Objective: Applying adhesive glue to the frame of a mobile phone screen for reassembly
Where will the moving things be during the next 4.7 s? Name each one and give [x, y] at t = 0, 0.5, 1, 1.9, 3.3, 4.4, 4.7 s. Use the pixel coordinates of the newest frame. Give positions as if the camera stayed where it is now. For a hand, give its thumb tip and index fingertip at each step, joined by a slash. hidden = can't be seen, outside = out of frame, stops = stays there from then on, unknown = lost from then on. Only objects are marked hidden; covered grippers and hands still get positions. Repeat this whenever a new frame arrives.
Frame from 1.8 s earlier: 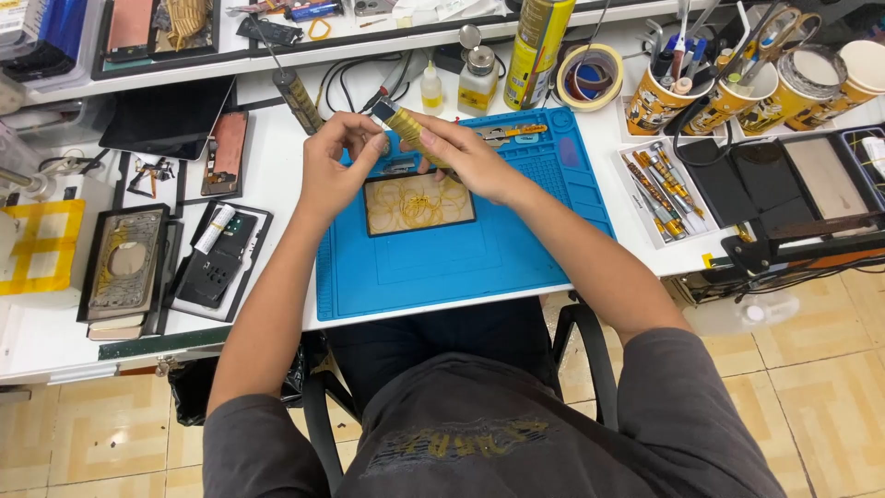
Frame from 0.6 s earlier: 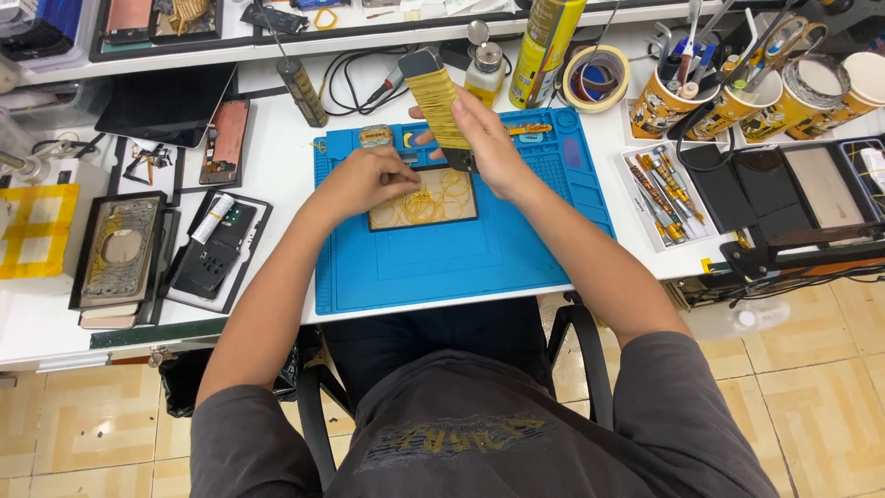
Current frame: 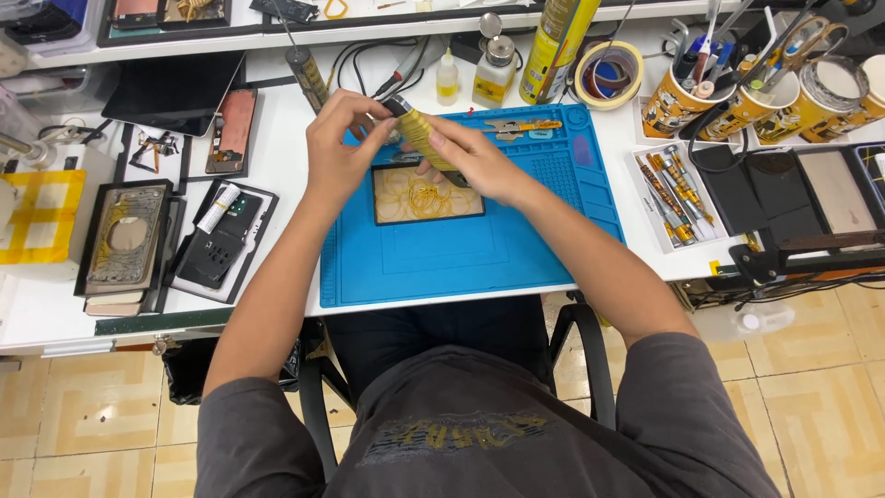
dark phone wrapped in yellow rubber bands: [422, 137] [423, 138] [423, 132] [422, 132] [428, 139] [438, 115] [456, 99]
left hand: [394, 118]/[387, 115] [398, 120]/[394, 121] [398, 117]/[393, 120] [400, 118]/[394, 121] [396, 116]/[392, 115] [362, 101]/[371, 113] [424, 169]/[429, 173]
right hand: [429, 138]/[408, 114] [431, 137]/[409, 116] [430, 137]/[411, 115] [430, 138]/[411, 115] [432, 132]/[412, 114] [451, 104]/[419, 100] [473, 86]/[435, 81]

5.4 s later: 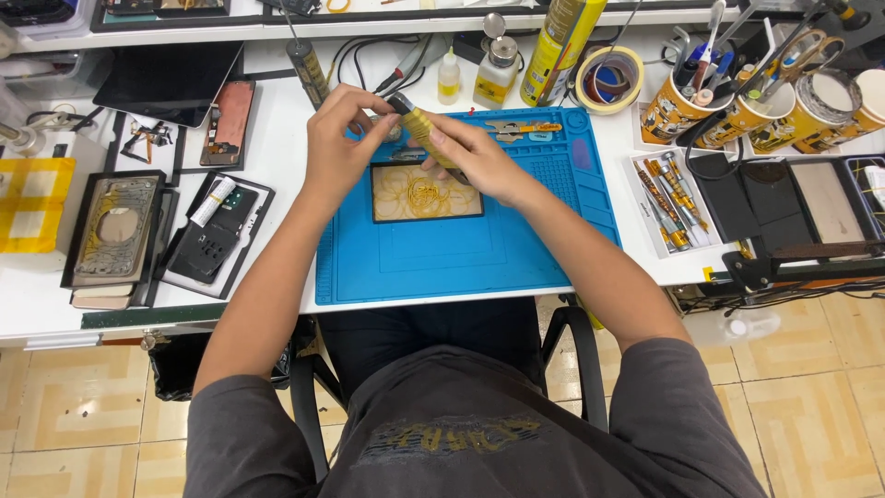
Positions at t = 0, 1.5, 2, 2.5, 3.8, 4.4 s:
dark phone wrapped in yellow rubber bands: [426, 134] [428, 134] [425, 132] [432, 122] [465, 98] [457, 106]
left hand: [395, 114]/[390, 114] [397, 115]/[391, 112] [402, 117]/[397, 115] [401, 114]/[400, 113] [423, 152]/[429, 160] [426, 171]/[426, 166]
right hand: [430, 135]/[411, 111] [434, 128]/[415, 110] [434, 134]/[414, 112] [446, 122]/[422, 100] [475, 87]/[448, 76] [466, 96]/[439, 82]

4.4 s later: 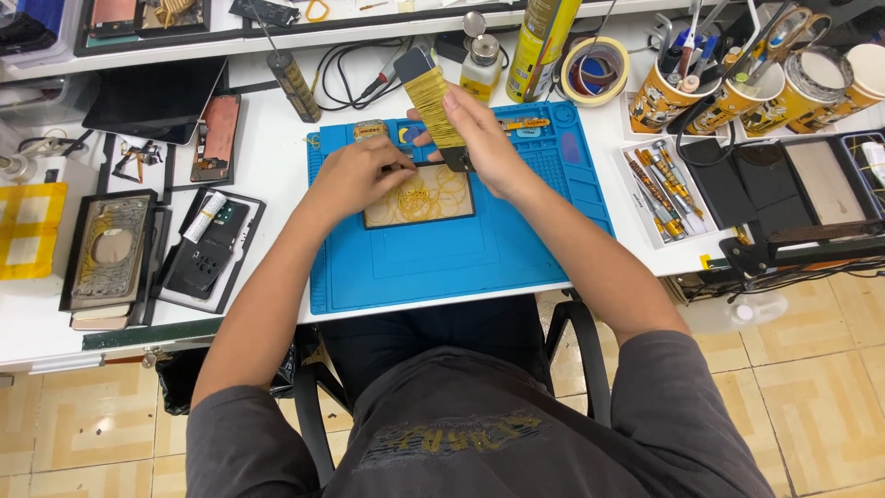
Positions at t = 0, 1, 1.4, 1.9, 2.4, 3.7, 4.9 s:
dark phone wrapped in yellow rubber bands: [436, 109] [410, 138] [412, 140] [408, 137] [405, 134] [410, 137] [428, 118]
yellow rubber band: [412, 174] [380, 126] [381, 123] [380, 125] [384, 127] [379, 127] hidden
left hand: [412, 175]/[412, 170] [383, 125]/[379, 126] [381, 122]/[372, 117] [384, 122]/[377, 123] [385, 125]/[379, 122] [376, 127]/[377, 125] [290, 74]/[311, 90]
right hand: [443, 99]/[416, 86] [419, 136]/[398, 116] [419, 133]/[398, 116] [416, 136]/[395, 117] [417, 139]/[395, 115] [420, 133]/[396, 114] [424, 120]/[405, 91]

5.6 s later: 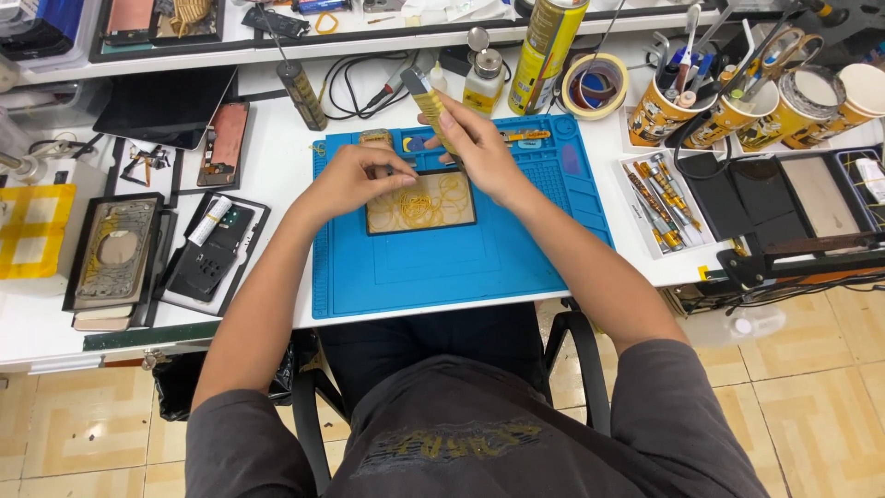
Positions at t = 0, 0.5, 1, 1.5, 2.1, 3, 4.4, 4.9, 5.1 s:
dark phone wrapped in yellow rubber bands: [433, 112] [430, 121] [426, 141] [420, 153] [418, 150] [415, 154] [426, 135] [418, 150] [418, 148]
yellow rubber band: hidden [416, 194] [377, 137] [385, 136] [388, 139] [381, 139] hidden hidden hidden
left hand: [413, 180]/[416, 173] [417, 201]/[418, 187] [388, 136]/[379, 130] [392, 137]/[389, 134] [395, 135]/[389, 136] [376, 134]/[377, 130] [397, 147]/[398, 142] [395, 144]/[392, 142] [392, 143]/[387, 143]
right hand: [443, 113]/[430, 91] [436, 123]/[424, 96] [442, 119]/[407, 124] [415, 159]/[399, 136] [406, 175]/[401, 140] [411, 160]/[388, 123] [418, 145]/[409, 126] [411, 160]/[400, 142] [411, 159]/[400, 139]

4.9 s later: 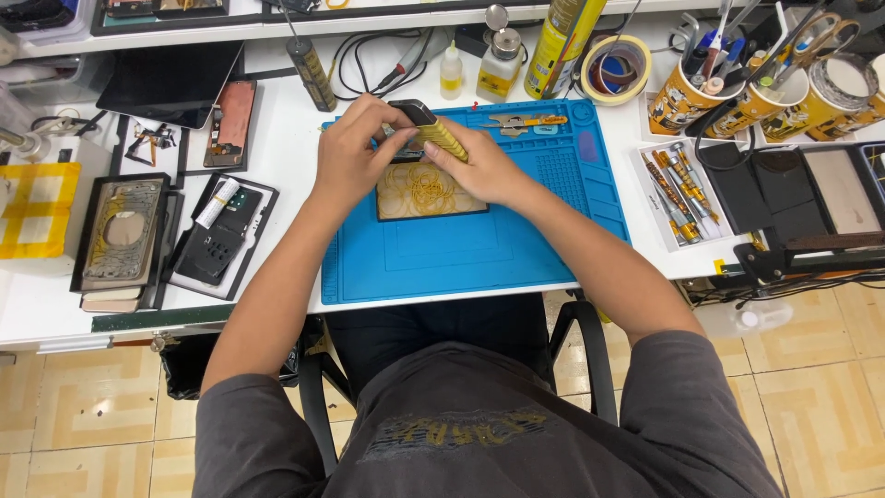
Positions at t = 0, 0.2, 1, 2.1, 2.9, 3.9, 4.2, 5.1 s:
dark phone wrapped in yellow rubber bands: [434, 133] [434, 131] [427, 130] [455, 104] [438, 138] [441, 119] [428, 145] [460, 107]
yellow rubber band: hidden hidden hidden [419, 143] [410, 130] [409, 122] hidden hidden
left hand: [411, 126]/[408, 124] [408, 125]/[403, 125] [388, 117]/[393, 120] [418, 146]/[416, 141] [414, 128]/[409, 127] [407, 122]/[406, 122] [378, 104]/[379, 113] [426, 180]/[426, 174]
right hand: [427, 143]/[415, 124] [427, 143]/[415, 121] [426, 140]/[405, 98] [446, 114]/[439, 97] [426, 147]/[412, 132] [432, 130]/[421, 117] [435, 166]/[405, 121] [451, 112]/[443, 107]

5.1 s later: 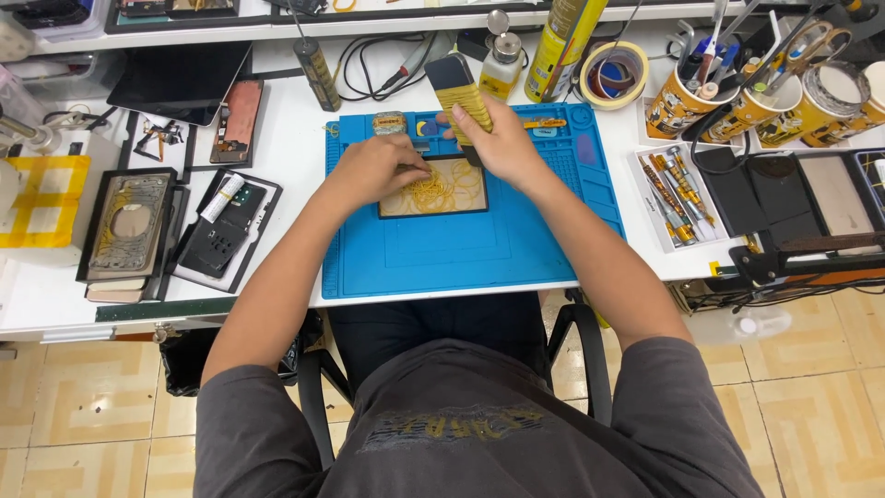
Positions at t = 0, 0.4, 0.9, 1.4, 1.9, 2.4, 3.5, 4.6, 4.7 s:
dark phone wrapped in yellow rubber bands: [460, 105] [451, 117] [439, 127] [439, 128] [441, 128] [441, 128] [456, 107] stops
yellow rubber band: [426, 176] [418, 145] [414, 129] [412, 127] [412, 125] [411, 125] hidden hidden hidden
left hand: [427, 177]/[427, 171] [416, 146]/[417, 140] [415, 131]/[414, 122] [416, 127]/[413, 124] [411, 125]/[412, 124] [413, 126]/[414, 125] [373, 86]/[389, 100] [432, 163]/[435, 159] [425, 164]/[427, 159]
right hand: [452, 109]/[445, 106] [440, 118]/[431, 117] [427, 141]/[421, 132] [428, 140]/[425, 150] [430, 138]/[422, 138] [432, 140]/[421, 130] [450, 118]/[445, 88] [444, 115]/[441, 93] [445, 114]/[439, 93]

